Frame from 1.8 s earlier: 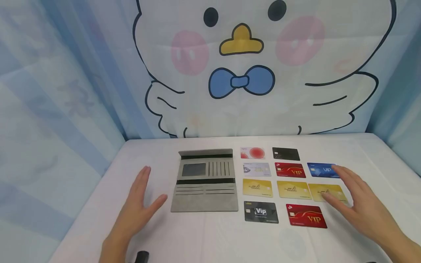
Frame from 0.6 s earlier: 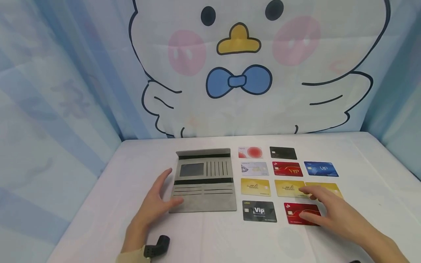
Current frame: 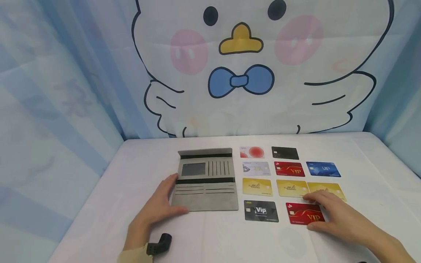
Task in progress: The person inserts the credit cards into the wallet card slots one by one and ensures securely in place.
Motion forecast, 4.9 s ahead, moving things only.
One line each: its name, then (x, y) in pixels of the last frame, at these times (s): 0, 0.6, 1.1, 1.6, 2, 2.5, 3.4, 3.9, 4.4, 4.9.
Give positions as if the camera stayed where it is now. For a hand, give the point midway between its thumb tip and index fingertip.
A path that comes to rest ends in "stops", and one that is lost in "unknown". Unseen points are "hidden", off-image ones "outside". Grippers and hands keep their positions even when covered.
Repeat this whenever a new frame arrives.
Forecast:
red VIP card: (306, 214) (306, 214) (308, 214) (307, 214) (297, 202) (277, 189) (251, 180) (231, 176) (217, 177) (199, 180)
right hand: (302, 212) (302, 214) (304, 209) (301, 205) (293, 194) (275, 182) (251, 174) (232, 171) (216, 170) (199, 173)

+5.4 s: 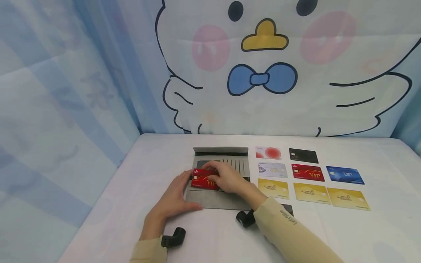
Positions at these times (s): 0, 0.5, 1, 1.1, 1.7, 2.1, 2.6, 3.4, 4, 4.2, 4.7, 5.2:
red VIP card: (205, 180) (205, 181) (204, 184) (203, 185) stops
right hand: (206, 173) (205, 176) (204, 181) (204, 182) (203, 184) (205, 185) (203, 187) (201, 190) (201, 190) (201, 189) (200, 190) (205, 186)

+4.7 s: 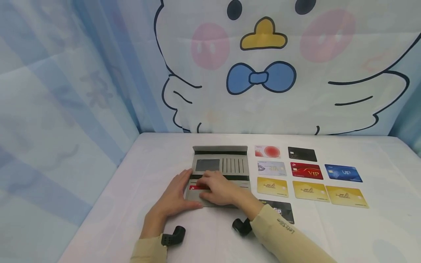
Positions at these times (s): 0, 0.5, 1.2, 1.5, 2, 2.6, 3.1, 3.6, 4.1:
right hand: (199, 189) (204, 185) (229, 179) (237, 180) (255, 189) (268, 200) (271, 210) stops

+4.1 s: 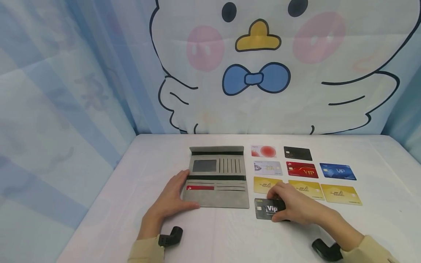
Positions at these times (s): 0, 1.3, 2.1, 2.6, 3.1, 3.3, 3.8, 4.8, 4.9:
black VIP card: (272, 210) (271, 207) (258, 195) (251, 188) (242, 183) (238, 181) (232, 180) (226, 178) (226, 178)
right hand: (268, 208) (267, 198) (258, 187) (251, 182) (242, 177) (239, 175) (234, 174) (228, 172) (227, 172)

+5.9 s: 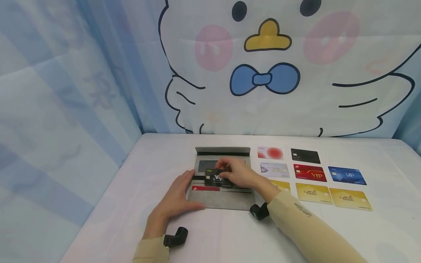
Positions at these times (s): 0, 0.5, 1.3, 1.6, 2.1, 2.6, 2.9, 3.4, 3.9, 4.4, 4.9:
black VIP card: (219, 178) (211, 178) (207, 178) (207, 179) (207, 179) (207, 181) (206, 184) stops
right hand: (219, 172) (212, 171) (208, 172) (208, 174) (208, 176) (209, 176) (207, 180) (208, 181) (208, 183) stops

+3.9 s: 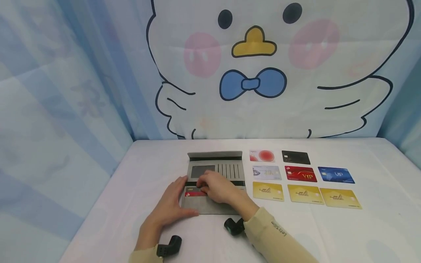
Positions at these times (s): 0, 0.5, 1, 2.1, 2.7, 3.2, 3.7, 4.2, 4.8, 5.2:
right hand: (201, 188) (199, 188) (198, 189) (208, 188) (209, 186) (228, 175) (252, 177) (265, 187) (266, 189) (262, 181)

